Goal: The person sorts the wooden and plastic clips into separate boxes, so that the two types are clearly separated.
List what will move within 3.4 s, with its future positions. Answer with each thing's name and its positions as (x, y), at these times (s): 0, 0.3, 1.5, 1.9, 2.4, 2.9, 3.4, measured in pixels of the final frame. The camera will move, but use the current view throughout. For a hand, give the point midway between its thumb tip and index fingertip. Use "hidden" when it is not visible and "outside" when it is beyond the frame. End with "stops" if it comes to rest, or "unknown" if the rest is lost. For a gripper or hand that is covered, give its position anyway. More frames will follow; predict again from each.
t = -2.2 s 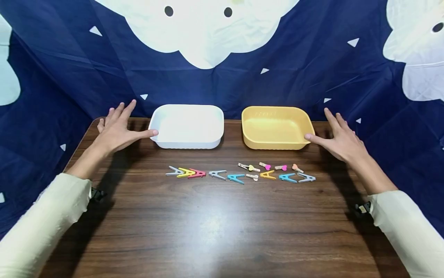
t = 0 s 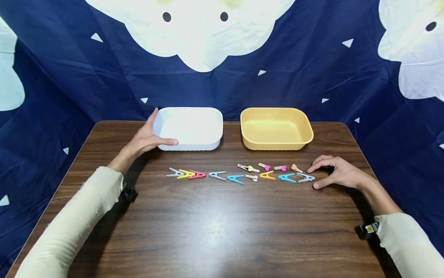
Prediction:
pale gray-blue plastic clip: (306, 178) (306, 178) (302, 161) (300, 152) (299, 133) (286, 126) (273, 123)
right hand: (306, 180) (305, 181) (301, 164) (300, 156) (298, 137) (285, 131) (272, 127)

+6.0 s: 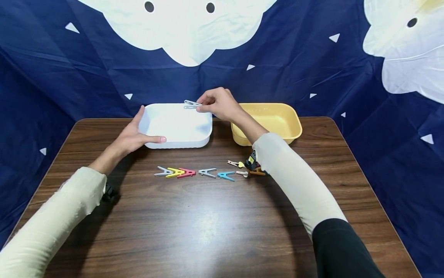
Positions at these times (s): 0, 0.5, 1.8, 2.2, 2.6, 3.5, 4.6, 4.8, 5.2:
pale gray-blue plastic clip: (192, 104) (182, 106) (184, 128) stops
right hand: (191, 107) (180, 108) (199, 115) (207, 119) (215, 123) (242, 138) (271, 160) (276, 164) (280, 168)

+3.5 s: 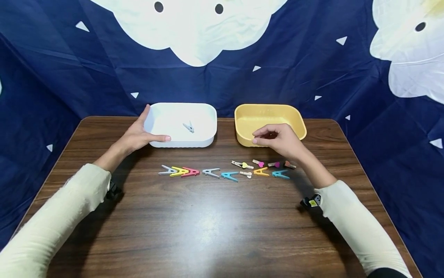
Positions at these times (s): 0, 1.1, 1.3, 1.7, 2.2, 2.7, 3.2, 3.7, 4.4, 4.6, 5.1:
bright blue plastic clip: (280, 175) (280, 175) (280, 175) (280, 175) (280, 175) (280, 173) (279, 167) (275, 159) (268, 145) (265, 141) (253, 133)
right hand: (247, 139) (276, 161) (280, 165) (284, 170) (281, 172) (279, 172) (280, 166) (276, 158) (268, 144) (265, 140) (253, 133)

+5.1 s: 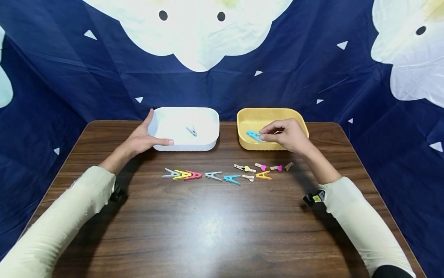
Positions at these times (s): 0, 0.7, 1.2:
bright blue plastic clip: (255, 136) (238, 126) (228, 119)
right hand: (255, 136) (239, 126) (228, 120)

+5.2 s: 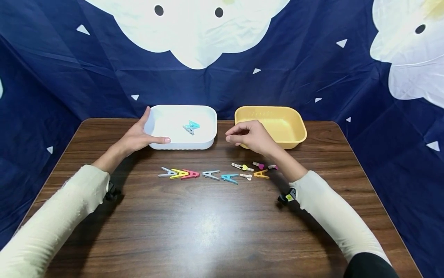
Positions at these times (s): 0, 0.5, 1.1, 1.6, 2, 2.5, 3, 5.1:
orange plastic clip: (261, 175) (261, 175) (261, 175) (261, 175) (261, 175) (261, 175) (261, 176) (238, 133)
right hand: (221, 138) (233, 148) (245, 155) (253, 162) (260, 169) (264, 179) (261, 181) (239, 138)

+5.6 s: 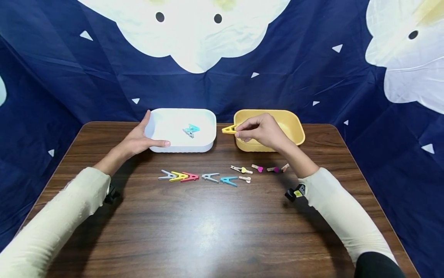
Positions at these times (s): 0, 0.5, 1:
orange plastic clip: (230, 130) (217, 125) (206, 122)
right hand: (230, 134) (217, 129) (205, 126)

